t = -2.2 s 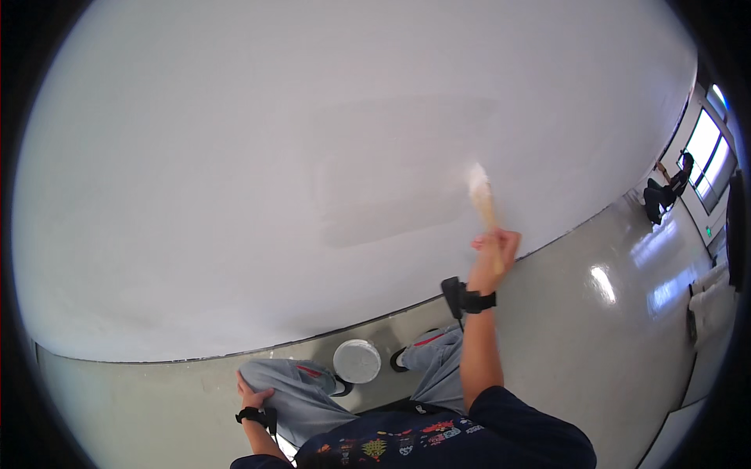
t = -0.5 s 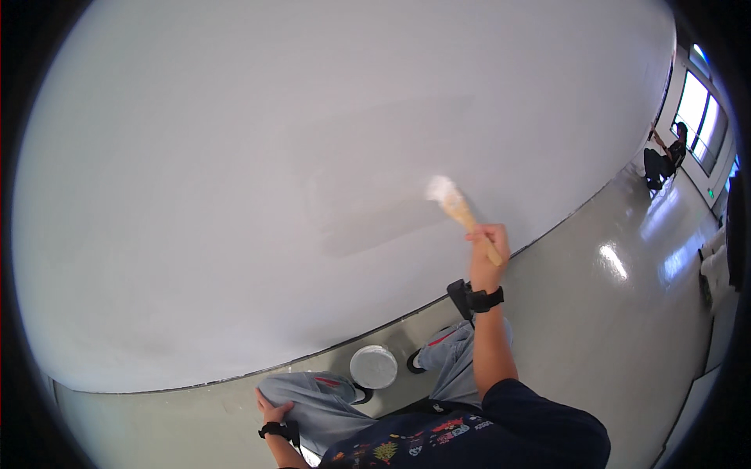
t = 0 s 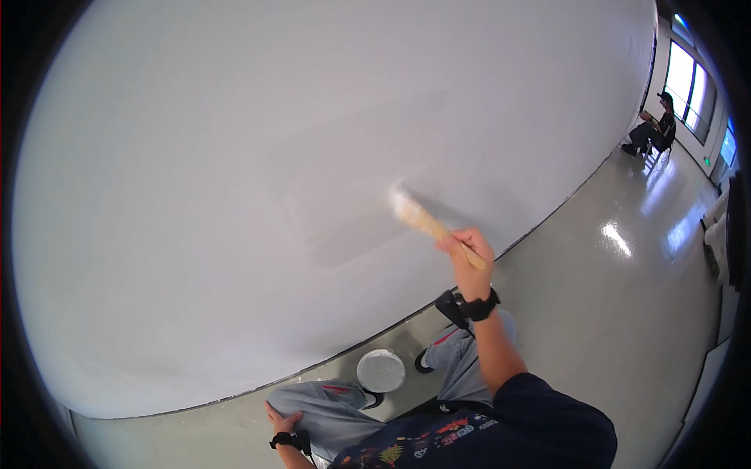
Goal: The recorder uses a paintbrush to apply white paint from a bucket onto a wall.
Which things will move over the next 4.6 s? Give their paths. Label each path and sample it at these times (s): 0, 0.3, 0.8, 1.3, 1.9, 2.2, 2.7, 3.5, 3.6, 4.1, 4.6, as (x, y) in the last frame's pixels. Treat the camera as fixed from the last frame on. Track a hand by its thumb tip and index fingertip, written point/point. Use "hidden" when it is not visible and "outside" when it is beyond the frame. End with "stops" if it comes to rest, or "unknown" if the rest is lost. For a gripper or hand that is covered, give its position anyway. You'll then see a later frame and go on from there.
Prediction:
wooden-handled paintbrush: (431, 225) (485, 197) (440, 226) (406, 345) (389, 365) (382, 368) (385, 360) (389, 366) (391, 361) (384, 367) (384, 369)
left hand: (302, 414)/(262, 399) (300, 412)/(260, 397) (302, 417)/(262, 401) (330, 442)/(284, 422) (335, 446)/(293, 431) (335, 447)/(295, 432) (336, 448)/(294, 435) stops
right hand: (447, 238)/(451, 239) (496, 211)/(495, 214) (465, 230)/(468, 233) (411, 327)/(420, 335) (383, 363)/(390, 360) (377, 367)/(380, 363) (382, 360)/(387, 358) (387, 362)/(388, 361) (383, 358)/(387, 357) stops

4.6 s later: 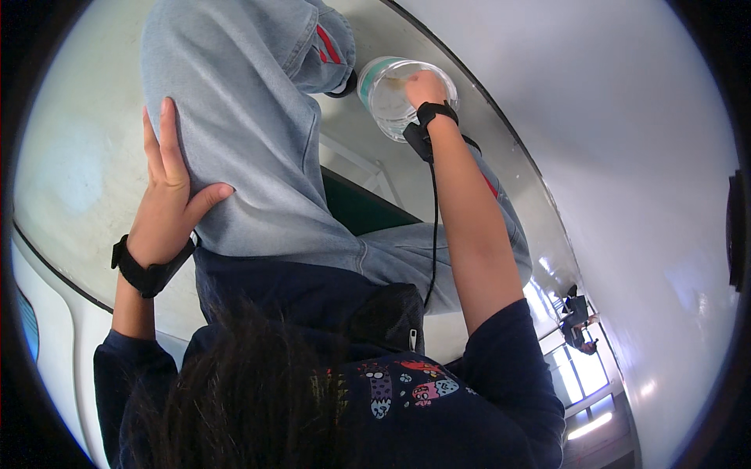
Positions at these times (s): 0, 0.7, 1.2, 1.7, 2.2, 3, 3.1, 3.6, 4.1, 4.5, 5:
wooden-handled paintbrush: (401, 83) (399, 84) (398, 86) (438, 109) (430, 133) (418, 129) (419, 129) (649, 278) hidden (704, 252) (708, 331)
left hand: (227, 186)/(167, 97) (224, 186)/(164, 96) (224, 182)/(165, 96) (221, 167)/(169, 88) (222, 166)/(165, 85) (219, 153)/(154, 68) (218, 151)/(151, 67) (217, 137)/(161, 59) (226, 144)/(166, 64) (225, 146)/(163, 65) unknown
right hand: (411, 76)/(411, 78) (403, 88)/(406, 89) (404, 91)/(405, 91) (463, 123)/(460, 129) (443, 161)/(445, 171) (434, 150)/(430, 149) (439, 153)/(435, 154) (616, 292)/(614, 283) (703, 347)/(714, 328) (673, 270)/(676, 246) (681, 341)/(687, 326)

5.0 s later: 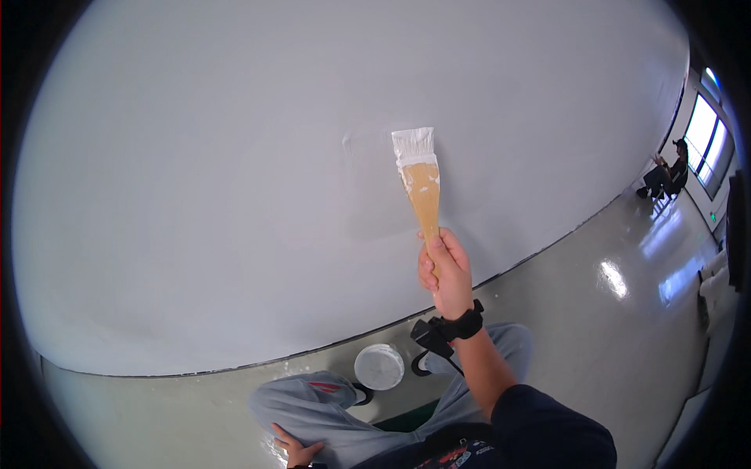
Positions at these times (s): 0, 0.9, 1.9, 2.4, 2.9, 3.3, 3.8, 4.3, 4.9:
wooden-handled paintbrush: (425, 202) (450, 221) (487, 222) (474, 234) (396, 195) (459, 217) (446, 198) (479, 193) (503, 175)
right hand: (436, 237)/(422, 240) (461, 246)/(449, 250) (498, 253)/(502, 231) (487, 263)/(490, 243) (426, 243)/(428, 215) (475, 254)/(479, 234) (474, 248)/(483, 225) (497, 230)/(503, 213) (516, 217)/(522, 205)

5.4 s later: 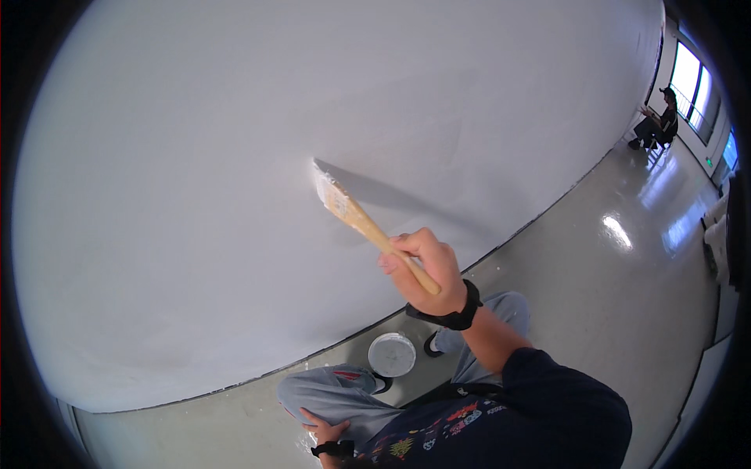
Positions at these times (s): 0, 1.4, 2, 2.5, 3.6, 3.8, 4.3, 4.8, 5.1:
wooden-handled paintbrush: (364, 223) (374, 209) (387, 204) (377, 249) (503, 194) (452, 212) (457, 219) (464, 243) (510, 134)
right hand: (400, 251)/(405, 239) (420, 240)/(417, 230) (424, 242)/(424, 234) (409, 266)/(413, 256) (512, 216)/(511, 215) (465, 239)/(468, 234) (482, 234)/(483, 227) (487, 256)/(480, 247) (527, 172)/(532, 165)

